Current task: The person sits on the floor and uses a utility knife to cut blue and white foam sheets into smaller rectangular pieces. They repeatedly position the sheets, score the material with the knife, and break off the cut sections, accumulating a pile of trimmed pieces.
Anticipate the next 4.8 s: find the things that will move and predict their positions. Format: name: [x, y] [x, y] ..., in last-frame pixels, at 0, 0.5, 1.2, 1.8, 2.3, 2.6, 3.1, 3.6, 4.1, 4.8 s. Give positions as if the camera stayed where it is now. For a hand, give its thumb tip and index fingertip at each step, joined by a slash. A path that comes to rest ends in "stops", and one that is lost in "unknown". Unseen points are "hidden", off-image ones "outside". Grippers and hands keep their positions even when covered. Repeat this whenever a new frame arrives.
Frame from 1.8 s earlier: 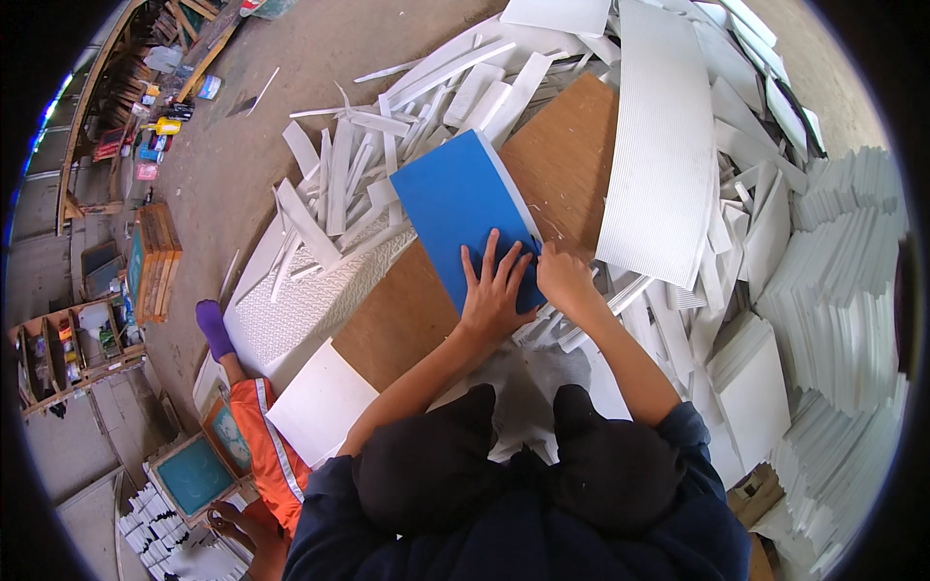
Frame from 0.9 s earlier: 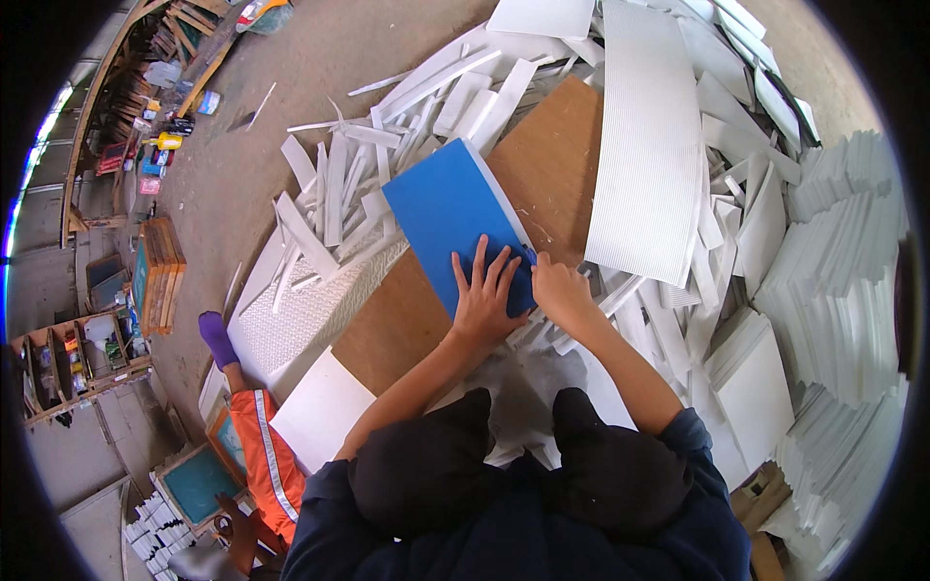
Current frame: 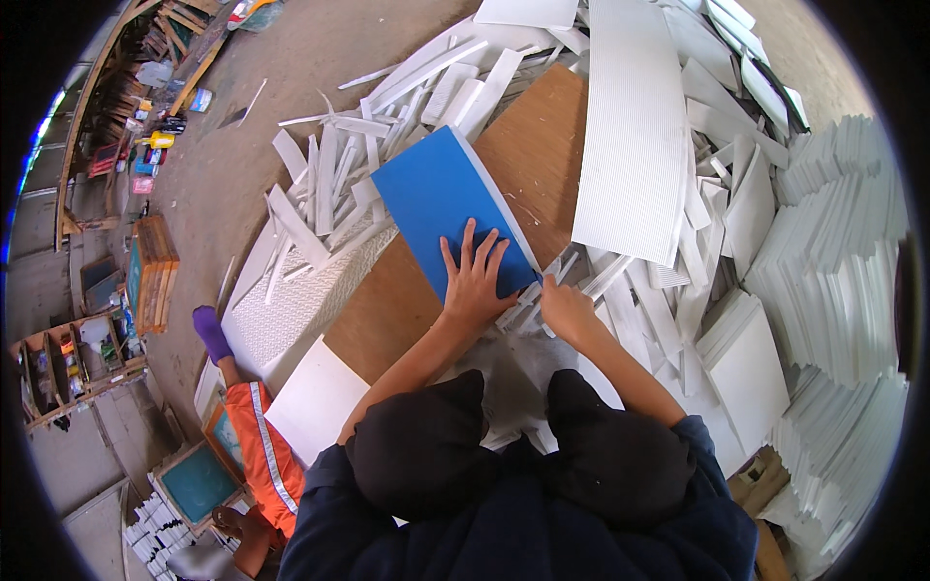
blue utility knife: [542, 279] [542, 264] [527, 248] [526, 253] [542, 285] [545, 288] [547, 290] [548, 273] [532, 260] [542, 285]
right hand: [544, 292]/[552, 290] [543, 283]/[554, 280] [528, 260]/[540, 260] [533, 274]/[538, 266] [545, 300]/[552, 295] [546, 303]/[555, 301] [546, 305]/[555, 302] [548, 287]/[560, 282] [534, 276]/[544, 276] [546, 301]/[553, 296]

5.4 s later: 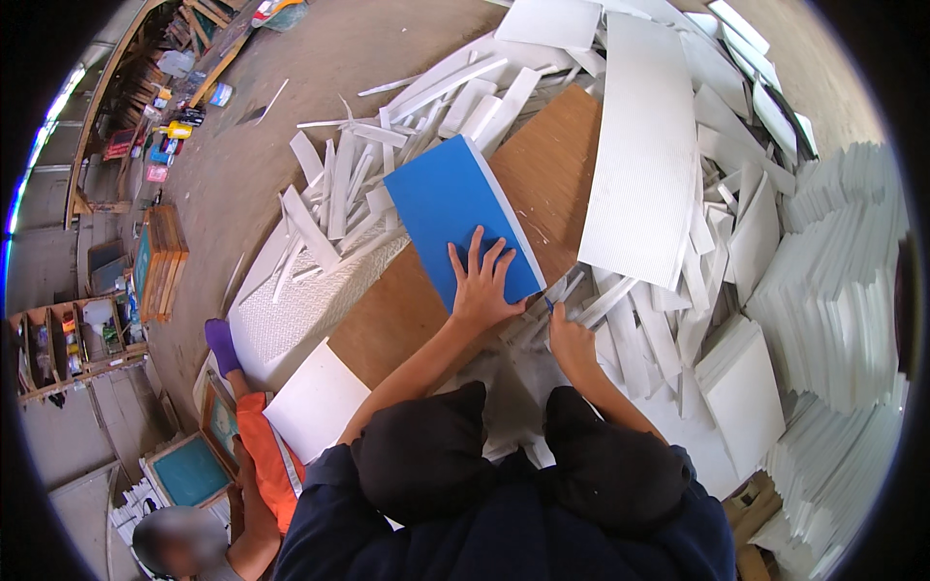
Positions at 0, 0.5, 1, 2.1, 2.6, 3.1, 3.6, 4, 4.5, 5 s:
blue foam sheet: [459, 221] [459, 222] [458, 223] [456, 219] [458, 221] [457, 220] [465, 241] [482, 276] stops
white foam sheet: [506, 205] [502, 202] [506, 210] [501, 201] [505, 207] [504, 209] [510, 217] [526, 253] [543, 295] [544, 301]
blue utility knife: [551, 306] [546, 288] [547, 298] [536, 274] [545, 291] [566, 289] [565, 251] [520, 211] [502, 192] [511, 209]
left hand: [519, 299]/[511, 253] [521, 302]/[510, 255] [521, 305]/[510, 254] [523, 300]/[511, 254] [522, 303]/[510, 254] [516, 287]/[501, 245] [477, 207]/[452, 148] [496, 245]/[475, 180] [500, 245]/[483, 181] [498, 244]/[484, 180]
right hand: [552, 320]/[560, 316] [543, 302]/[556, 299] [551, 318]/[558, 311] [535, 285]/[547, 287] [552, 311]/[556, 303] [566, 301]/[579, 299] [564, 264]/[577, 265] [520, 226]/[533, 225] [509, 209]/[516, 206] [514, 221]/[525, 224]

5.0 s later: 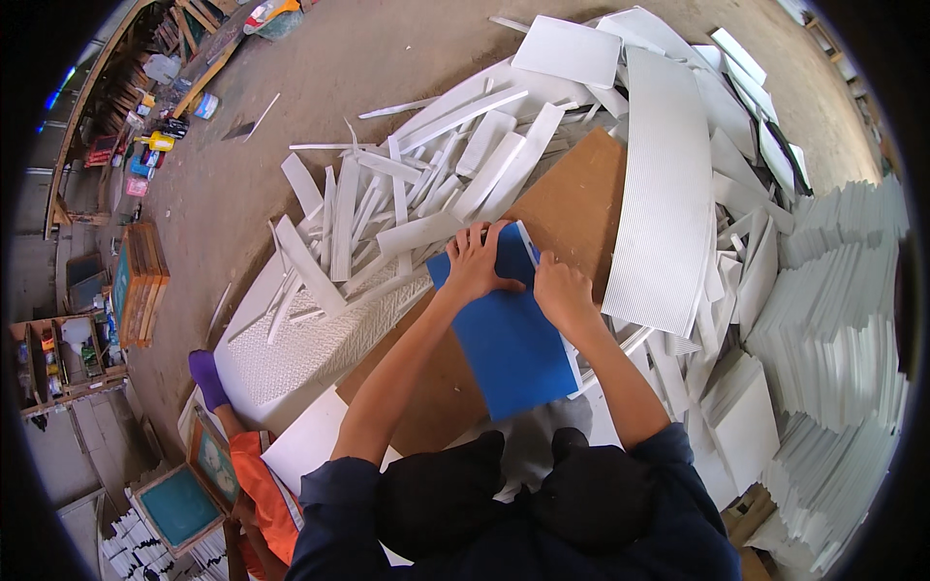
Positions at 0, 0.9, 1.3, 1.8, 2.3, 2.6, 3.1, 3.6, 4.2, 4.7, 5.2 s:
blue foam sheet: [504, 322] [503, 325] [500, 318] [499, 314] [497, 294] [508, 268] [475, 238] [356, 283] [354, 317] stops
white foam sheet: [567, 349] [563, 331] [539, 269] [543, 285] [559, 295] [612, 313] [539, 232] [550, 259] [548, 306] [478, 354] [470, 356]
blue utility knife: [536, 256] [519, 228] [549, 286] [575, 360] [654, 297] [618, 207] [662, 127] [772, 163] [680, 199] [690, 280] [632, 277]
left hand: [519, 290]/[507, 223] [515, 284]/[507, 224] [515, 283]/[503, 223] [514, 280]/[491, 219] [515, 278]/[499, 204] [529, 310]/[491, 161] [389, 254]/[347, 206] [378, 192]/[388, 145] [494, 200]/[369, 149] [506, 270]/[447, 242] [512, 281]/[481, 247]
right hand: [539, 269]/[549, 271] [523, 254]/[532, 241] [555, 308]/[559, 299] [576, 373]/[583, 369] [645, 303]/[643, 306] [568, 269]/[588, 213] [611, 148]/[633, 113] [725, 153]/[697, 130] [631, 224]/[621, 204] [685, 308]/[662, 256] [645, 331]/[656, 316]

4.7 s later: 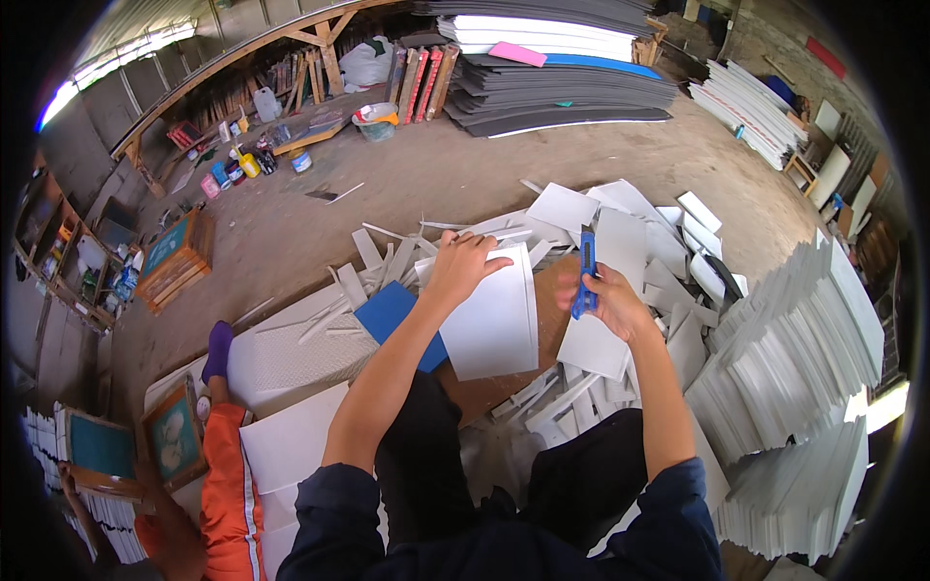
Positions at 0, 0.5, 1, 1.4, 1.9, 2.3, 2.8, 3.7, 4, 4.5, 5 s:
blue utility knife: [586, 269] [560, 268] [550, 315] [541, 316] stops
left hand: [509, 264]/[487, 252] [510, 276]/[500, 258] [520, 290]/[517, 275] [522, 285]/[516, 275] [521, 284]/[515, 276] [522, 286]/[518, 278] [523, 288]/[518, 279] [526, 291]/[520, 282] [526, 289]/[519, 279] [525, 289]/[518, 278] [524, 286]/[531, 273]
right hand: [582, 274]/[575, 265] [567, 292]/[575, 294] [547, 338]/[558, 340] [537, 340]/[550, 346] [534, 342]/[547, 347] [535, 332]/[547, 339] [535, 335]/[547, 340] [537, 332]/[546, 338] [539, 336]/[550, 342] [536, 337]/[548, 343] [537, 333]/[551, 333]

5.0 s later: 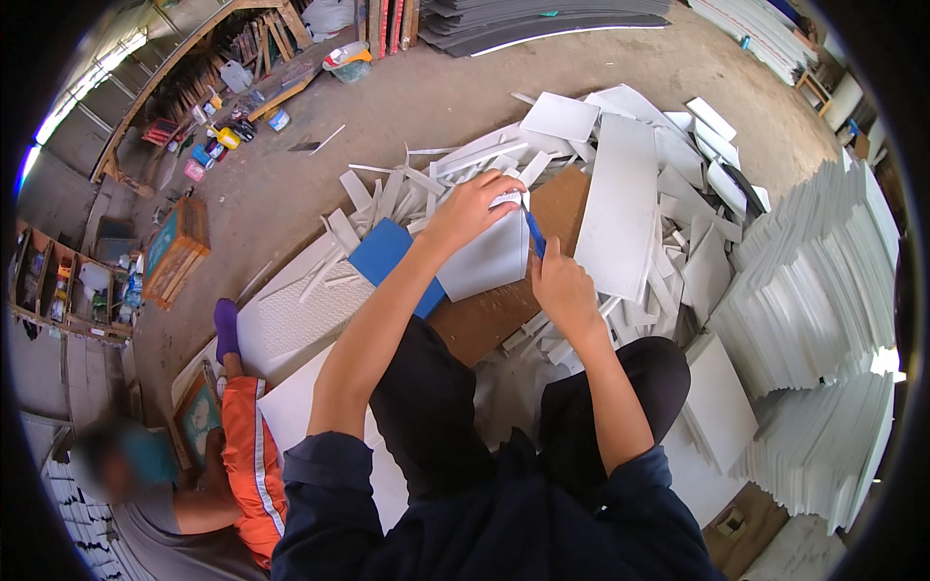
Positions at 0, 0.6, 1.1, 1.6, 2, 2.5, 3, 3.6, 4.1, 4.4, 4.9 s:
left hand: [515, 208]/[520, 191] [513, 212]/[524, 193] [517, 216]/[527, 201] [534, 214]/[523, 205] [528, 208]/[518, 201] [535, 212]/[519, 206] [534, 213]/[519, 205] [534, 216]/[518, 203] [530, 220]/[521, 202] [525, 212]/[514, 193] [532, 211]/[513, 199]

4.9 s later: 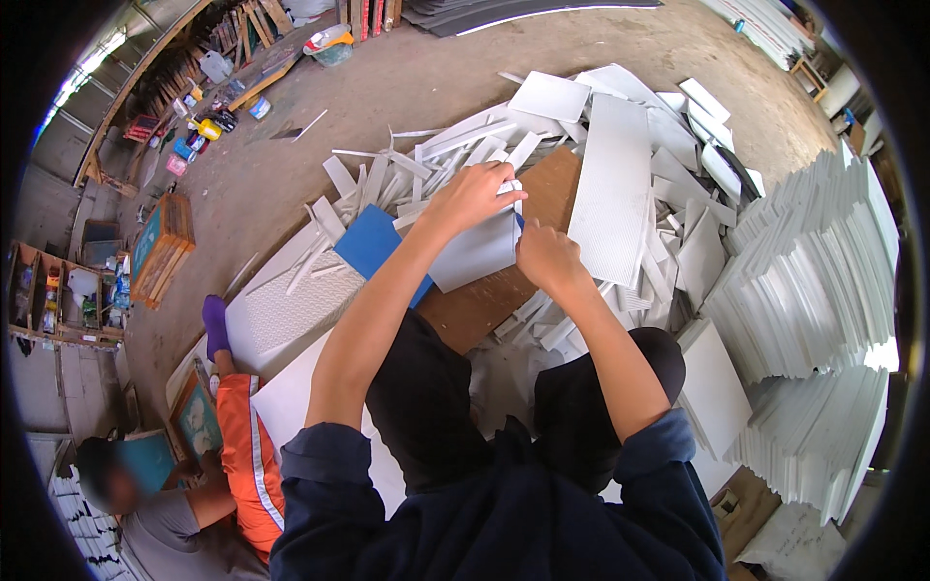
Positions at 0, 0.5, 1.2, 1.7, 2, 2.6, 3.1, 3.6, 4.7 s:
white foam sheet: [472, 244] [474, 243] [477, 246] [473, 244] [479, 246] [487, 203] [454, 217] [479, 233] [477, 239]
blue utility knife: [520, 222] [526, 232] [525, 233] [519, 236] [523, 243] [541, 258] [557, 272] [561, 272] [535, 261]
left hand: [525, 197]/[505, 184] [515, 209]/[508, 186] [522, 212]/[526, 195] [519, 208]/[519, 194] [528, 216]/[534, 198] [516, 176]/[515, 162] [477, 180]/[478, 150] [513, 193]/[509, 174] [515, 203]/[527, 188]
right hand: [529, 245]/[535, 241] [532, 255]/[539, 252] [528, 249]/[536, 247] [526, 251]/[531, 249] [527, 251]/[533, 253] [548, 331]/[548, 333] [547, 270]/[553, 273] [552, 275]/[560, 280] [533, 269]/[544, 280]

